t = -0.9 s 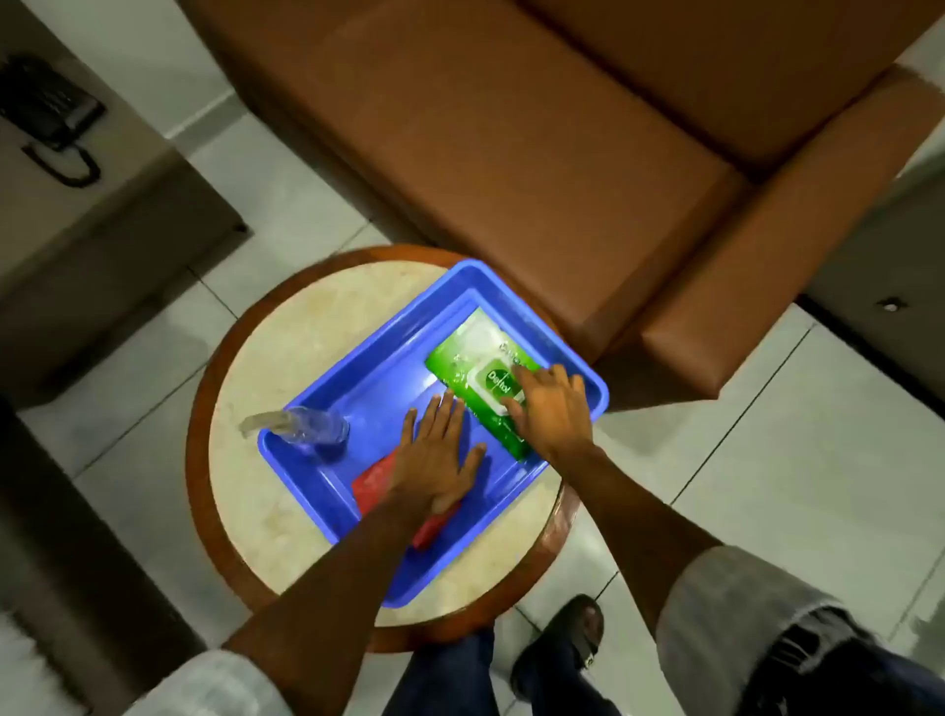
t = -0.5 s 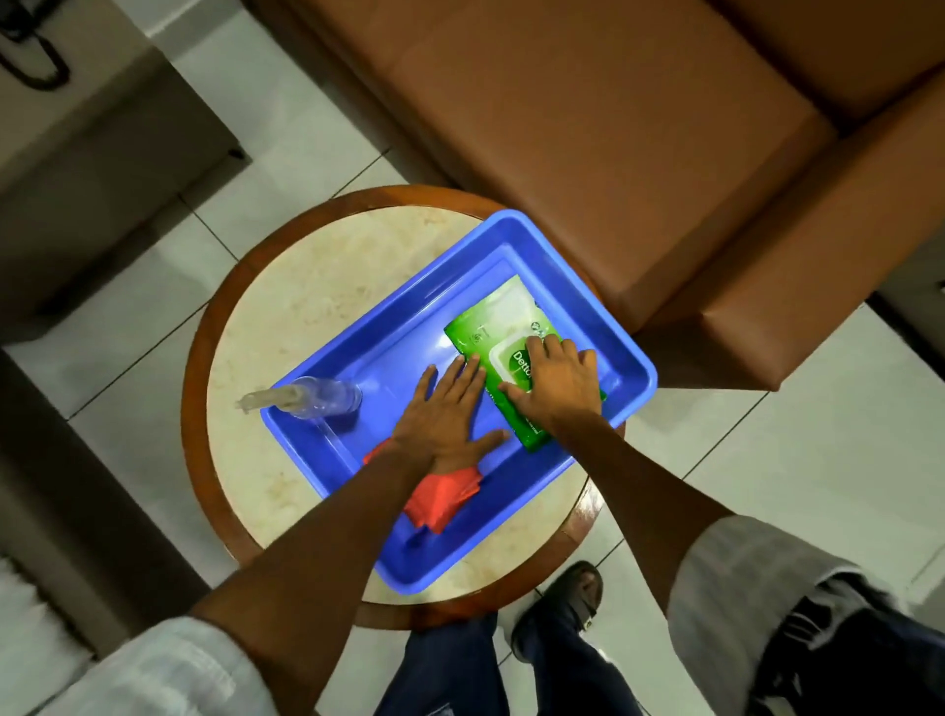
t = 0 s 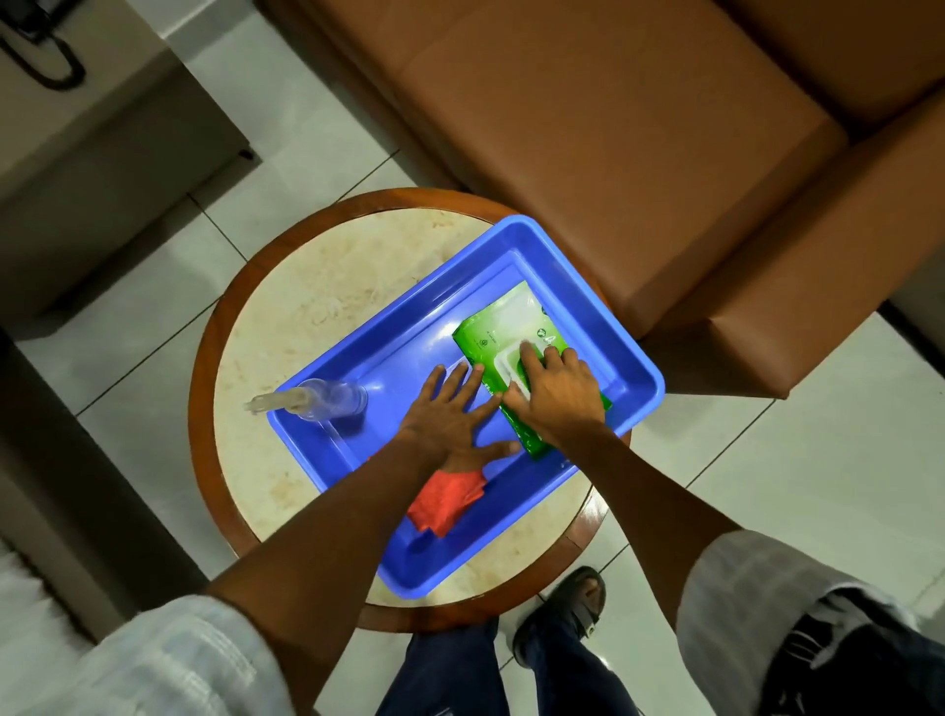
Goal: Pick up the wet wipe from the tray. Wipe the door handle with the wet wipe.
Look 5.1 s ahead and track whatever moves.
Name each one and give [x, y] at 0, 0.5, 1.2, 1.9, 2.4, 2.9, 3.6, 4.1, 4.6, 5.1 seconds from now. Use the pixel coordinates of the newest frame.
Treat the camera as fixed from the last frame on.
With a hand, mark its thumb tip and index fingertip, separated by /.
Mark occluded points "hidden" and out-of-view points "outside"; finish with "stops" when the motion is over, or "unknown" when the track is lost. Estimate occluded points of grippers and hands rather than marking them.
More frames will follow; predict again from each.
white wet wipe: hidden hidden hidden [892, 455] outside outside hidden hidden hidden hidden
left hand: [516, 449]/[502, 386] [517, 436]/[500, 386] [510, 438]/[500, 378] [864, 465]/[861, 455] outside outside unknown
right hand: [512, 385]/[529, 342] [555, 368]/[561, 371] [535, 368]/[541, 378] [891, 489]/[921, 463] outside unknown

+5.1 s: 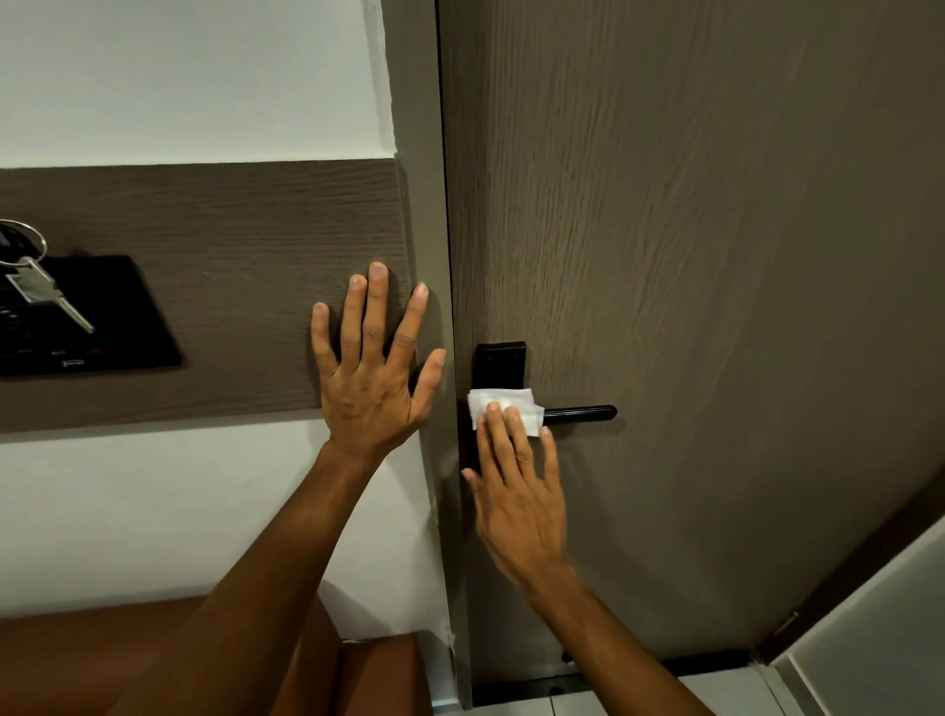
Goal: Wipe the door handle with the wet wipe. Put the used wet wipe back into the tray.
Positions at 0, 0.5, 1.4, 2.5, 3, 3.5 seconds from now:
white wet wipe: [505, 410] [608, 407] [572, 421] outside hidden hidden
left hand: [434, 344]/[412, 283] [434, 344]/[413, 283] [434, 342]/[413, 283] outside/[560, 715] unknown
right hand: [473, 467]/[492, 415] [588, 471]/[594, 413] [572, 497]/[559, 428] outside unknown

